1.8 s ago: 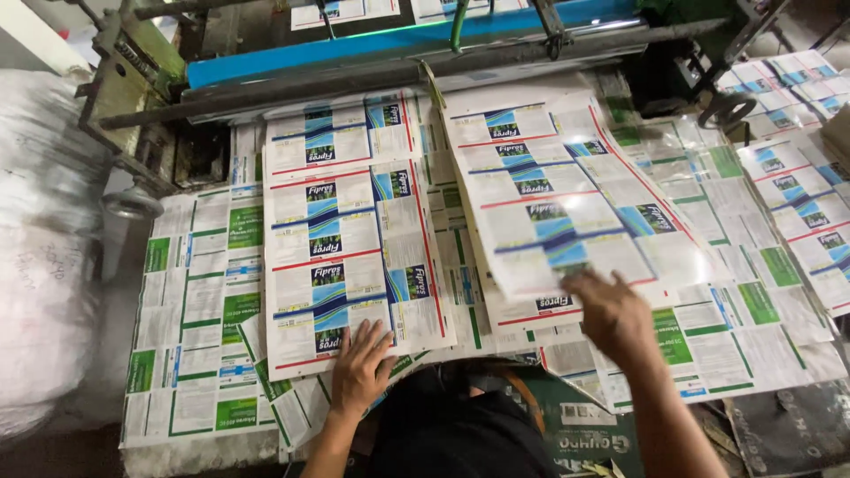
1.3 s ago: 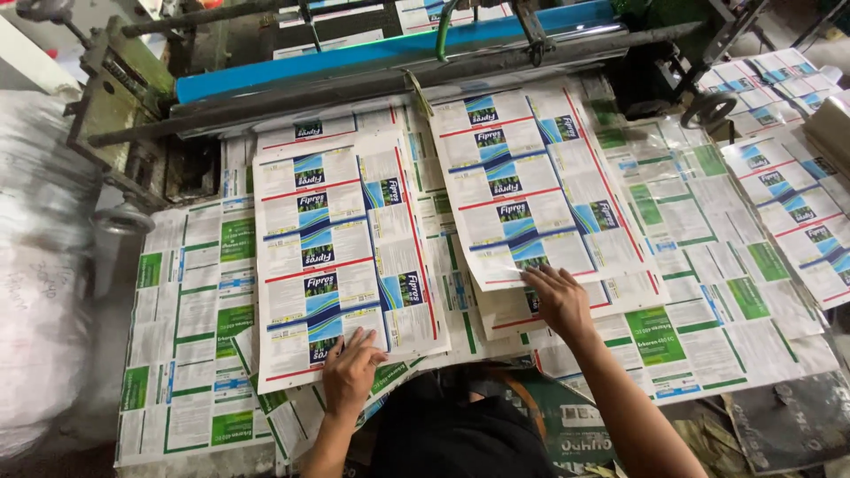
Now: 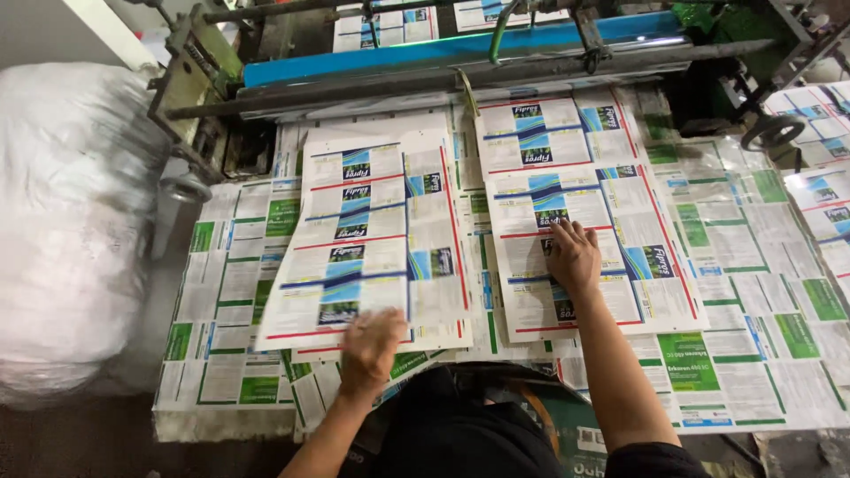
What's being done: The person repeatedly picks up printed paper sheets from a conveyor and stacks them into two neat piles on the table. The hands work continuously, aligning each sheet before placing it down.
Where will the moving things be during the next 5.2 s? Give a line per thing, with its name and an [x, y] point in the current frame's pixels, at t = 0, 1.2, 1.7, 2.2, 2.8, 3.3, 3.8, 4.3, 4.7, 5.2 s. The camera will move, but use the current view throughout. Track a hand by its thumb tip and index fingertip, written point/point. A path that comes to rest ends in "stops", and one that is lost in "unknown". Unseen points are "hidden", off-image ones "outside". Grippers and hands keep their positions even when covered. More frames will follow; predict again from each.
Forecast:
printed paper sheet: [365, 246] [365, 174] [367, 136] [367, 136] hidden hidden hidden hidden hidden hidden
printed paper sheet: [591, 252] [591, 252] [545, 189] [546, 189] [553, 155] [543, 125] [543, 125] hidden hidden hidden
printed paper sheet: hidden [369, 275] [369, 275] [369, 275] [369, 275] [369, 231] [368, 213] [367, 182] [361, 140] [361, 140]
printed paper sheet: hidden hidden hidden hidden [563, 244] [563, 244] [563, 244] [563, 244] [562, 217] [555, 203]
left hand: [391, 320]/[396, 322] [404, 267]/[404, 255] [413, 357]/[404, 328] [406, 352]/[406, 330] [401, 353]/[404, 336] [372, 307]/[370, 305] [382, 298]/[395, 287] [380, 256]/[396, 244] [390, 286]/[391, 268] [402, 349]/[399, 324]
right hand: [557, 241]/[553, 222] [574, 346]/[568, 305] [617, 275]/[605, 273] [583, 296]/[564, 289] [564, 246]/[546, 226] [567, 241]/[559, 222] [565, 251]/[559, 234] [571, 344]/[572, 302] [575, 329]/[568, 315] [611, 294]/[583, 287]

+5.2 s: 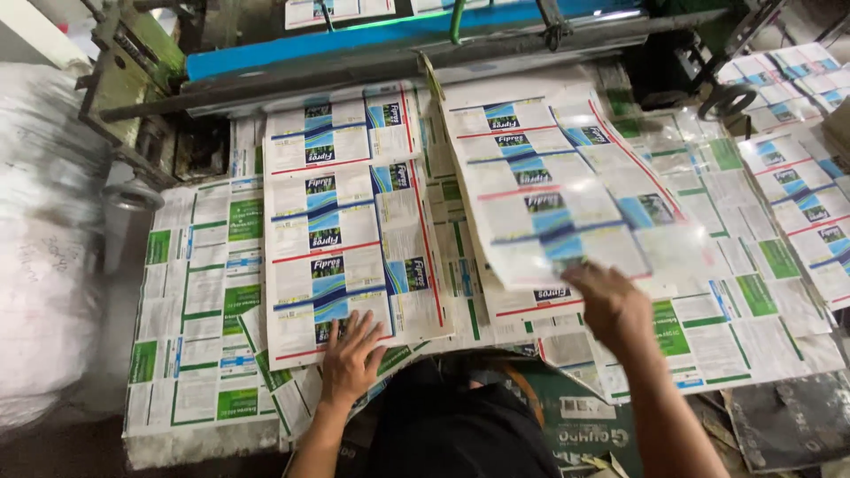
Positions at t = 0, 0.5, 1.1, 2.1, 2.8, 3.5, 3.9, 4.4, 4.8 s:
printed paper sheet: [564, 199] [546, 168] [535, 135] [517, 99] hidden hidden hidden hidden hidden
printed paper sheet: [352, 259] [352, 259] [354, 248] [353, 229] [350, 173] [345, 125] [345, 125] [345, 125] hidden
printed paper sheet: hidden hidden [557, 214] [557, 214] [557, 214] [549, 194] [546, 191] [540, 157] [532, 133]
printed paper sheet: hidden hidden hidden hidden [359, 291] [359, 291] [359, 291] [359, 291] [348, 242]
left hand: [384, 346]/[380, 322] [378, 341]/[372, 342] [372, 336]/[368, 340] [364, 327]/[380, 317] [357, 244]/[368, 238] [384, 343]/[376, 321] [381, 352]/[377, 331] [371, 344]/[368, 346] [357, 337]/[359, 337]
right hand: [592, 282]/[565, 276] [545, 277]/[531, 260] [535, 243]/[530, 214] [572, 312]/[575, 289] [546, 345]/[553, 304] [584, 282]/[576, 283] [565, 296]/[547, 288] [540, 247]/[525, 235] [531, 242]/[528, 209]

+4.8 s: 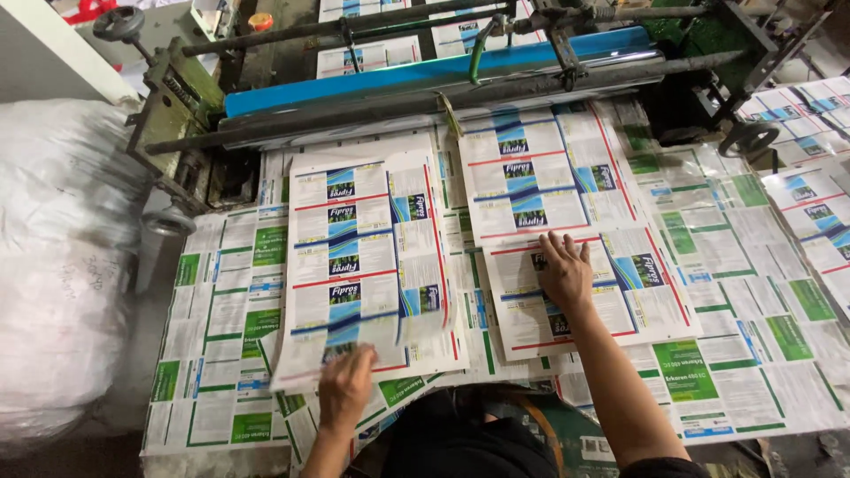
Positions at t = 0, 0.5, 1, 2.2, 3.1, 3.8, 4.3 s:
printed paper sheet: [545, 162] [530, 142] [530, 142] hidden hidden hidden hidden
printed paper sheet: [365, 266] [362, 252] [364, 212] [362, 160] hidden hidden hidden
printed paper sheet: [587, 289] [587, 289] [587, 289] [579, 220] [559, 190] [547, 162] [533, 140]
left hand: [372, 358]/[373, 358] [379, 349]/[388, 339] [378, 290]/[386, 282] [399, 371]/[393, 352] [399, 375]/[392, 354] [380, 350]/[378, 348] [373, 372]/[391, 362]
right hand: [546, 267]/[543, 235] [555, 300]/[557, 276] [572, 347]/[577, 319] [598, 310]/[572, 309] [552, 286]/[540, 271] [550, 270]/[544, 245] [550, 264]/[545, 246]

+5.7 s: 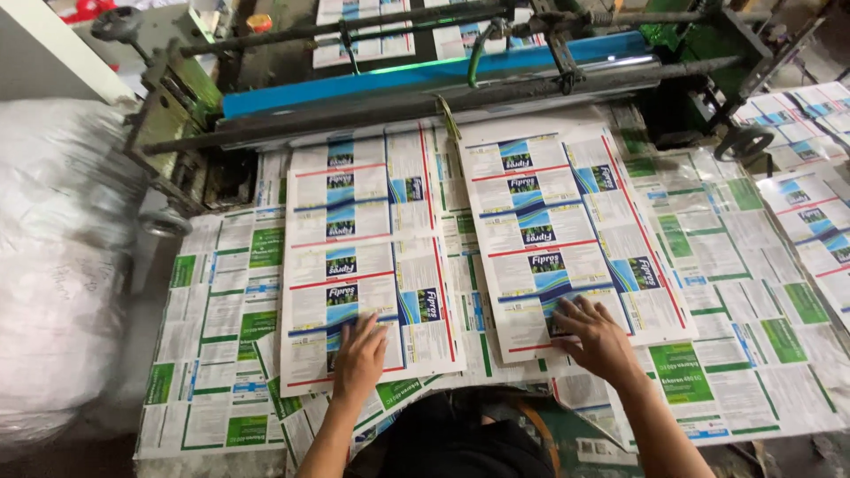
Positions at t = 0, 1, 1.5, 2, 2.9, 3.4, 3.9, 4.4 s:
printed paper sheet: [568, 239] [558, 227] [556, 199] [539, 169] [529, 137] hidden hidden hidden
printed paper sheet: [369, 312] [369, 312] [369, 312] [366, 273] [362, 225] [363, 192] [358, 163] [358, 163]
printed paper sheet: hidden hidden [592, 309] [592, 309] [592, 309] [592, 309] [546, 212] [548, 226]
left hand: [385, 341]/[384, 331] [382, 365]/[375, 366] [385, 372]/[374, 372] [378, 359]/[369, 351] [359, 313]/[371, 307] [358, 263]/[369, 255] [389, 367]/[380, 339] [384, 367]/[381, 347]
right hand: [557, 343]/[555, 314] [572, 324]/[553, 319] [553, 284]/[540, 272] [552, 267]/[543, 242] [552, 334]/[554, 310] [562, 357]/[563, 329] [592, 306]/[587, 309] [575, 336]/[557, 326]

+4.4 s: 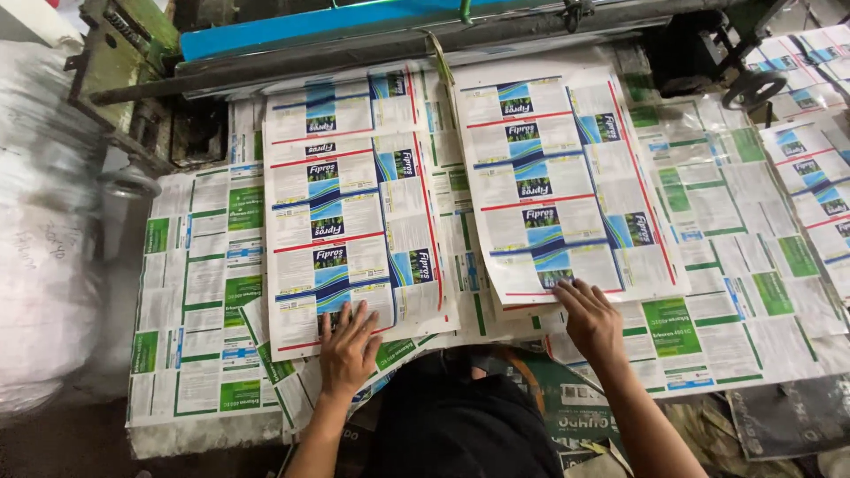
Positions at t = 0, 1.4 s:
printed paper sheet: [564, 189] [567, 113]
left hand: [379, 334]/[375, 313] [340, 326]/[351, 311]
right hand: [575, 297]/[557, 288] [554, 228]/[551, 214]

